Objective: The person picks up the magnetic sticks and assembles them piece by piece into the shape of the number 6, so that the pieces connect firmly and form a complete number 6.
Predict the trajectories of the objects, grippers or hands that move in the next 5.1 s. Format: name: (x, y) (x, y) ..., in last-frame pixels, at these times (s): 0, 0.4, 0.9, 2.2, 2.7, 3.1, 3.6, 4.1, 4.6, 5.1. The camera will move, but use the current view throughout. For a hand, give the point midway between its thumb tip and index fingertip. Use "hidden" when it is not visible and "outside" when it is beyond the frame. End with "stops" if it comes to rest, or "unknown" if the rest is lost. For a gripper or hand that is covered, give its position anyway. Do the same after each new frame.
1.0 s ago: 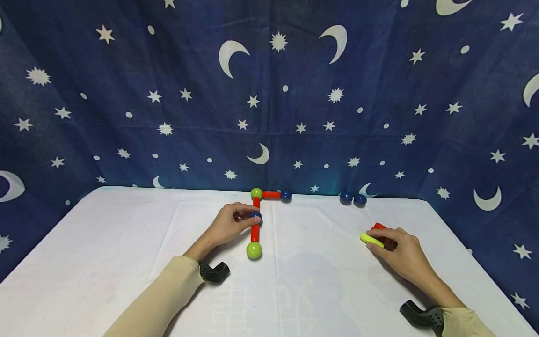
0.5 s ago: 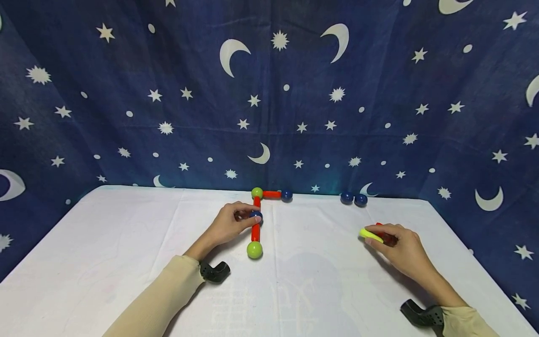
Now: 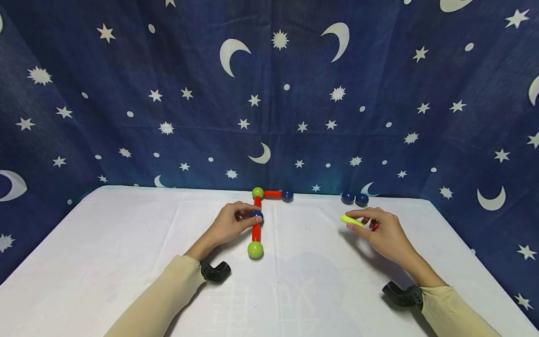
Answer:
yellow-green magnetic stick: (353, 221) (329, 214) (311, 201) (276, 218) stops
right hand: (350, 222) (326, 215) (308, 202) (272, 220) (270, 220) (269, 219) (275, 219) (295, 218) (312, 220) (332, 221)

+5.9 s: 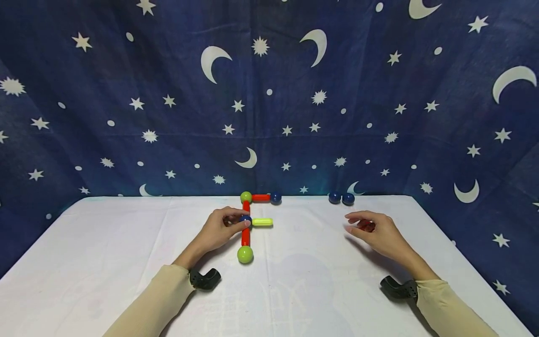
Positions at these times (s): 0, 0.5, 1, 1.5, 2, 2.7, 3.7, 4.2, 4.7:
red magnetic stick: (369, 233) (369, 233) (369, 232) (368, 234) (361, 232) (328, 232) (280, 244) (269, 251) (266, 252)
right hand: (349, 225) (365, 228) (367, 232) (366, 236) (357, 234) (324, 235) (273, 248) (262, 256) (259, 257)

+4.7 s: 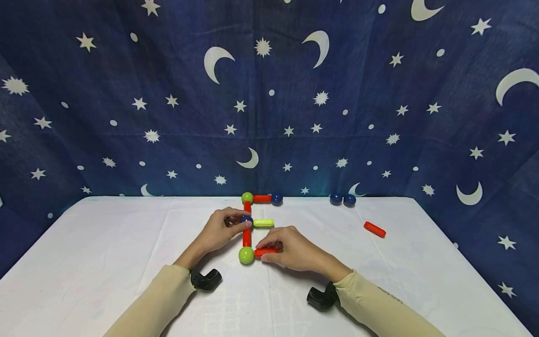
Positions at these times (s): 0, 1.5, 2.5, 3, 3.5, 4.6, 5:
dark blue magnetic ball: (336, 198) (336, 198) (336, 198) (336, 199) (333, 201) (322, 204) (304, 210)
right hand: (260, 257) (296, 215) (333, 197) (335, 199) (336, 201) (324, 204) (305, 210)

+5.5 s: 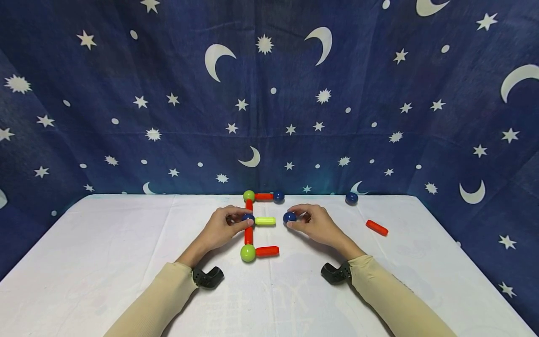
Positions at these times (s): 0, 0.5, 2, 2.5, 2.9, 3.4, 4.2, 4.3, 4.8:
right hand: (289, 220) (283, 223) (291, 220) (315, 219) (336, 220) (363, 218) (377, 226) stops

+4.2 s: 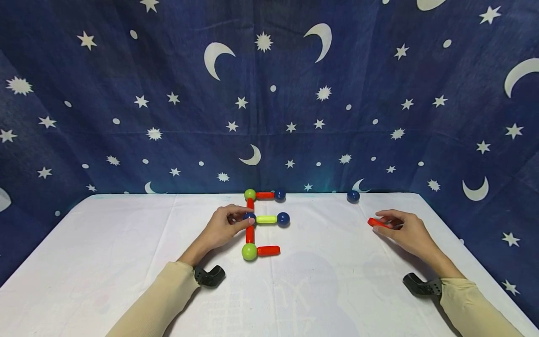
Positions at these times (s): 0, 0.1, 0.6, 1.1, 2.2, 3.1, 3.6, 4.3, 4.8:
red magnetic stick: (379, 225) (379, 224) (377, 223) (377, 222) (380, 224) (377, 223) (355, 225) (325, 228) (303, 233)
right hand: (378, 223) (378, 224) (379, 222) (378, 218) (381, 219) (375, 217) (353, 220) (321, 225) (299, 230)

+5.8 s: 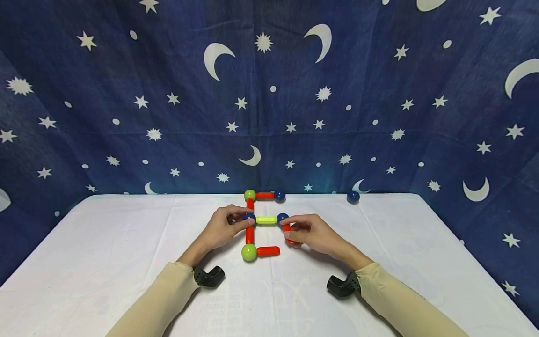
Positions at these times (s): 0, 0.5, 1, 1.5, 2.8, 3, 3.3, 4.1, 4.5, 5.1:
right hand: (284, 232) (282, 232) (283, 232) (284, 232) (293, 225) (297, 221) (305, 216) (325, 204) (338, 202) (357, 195)

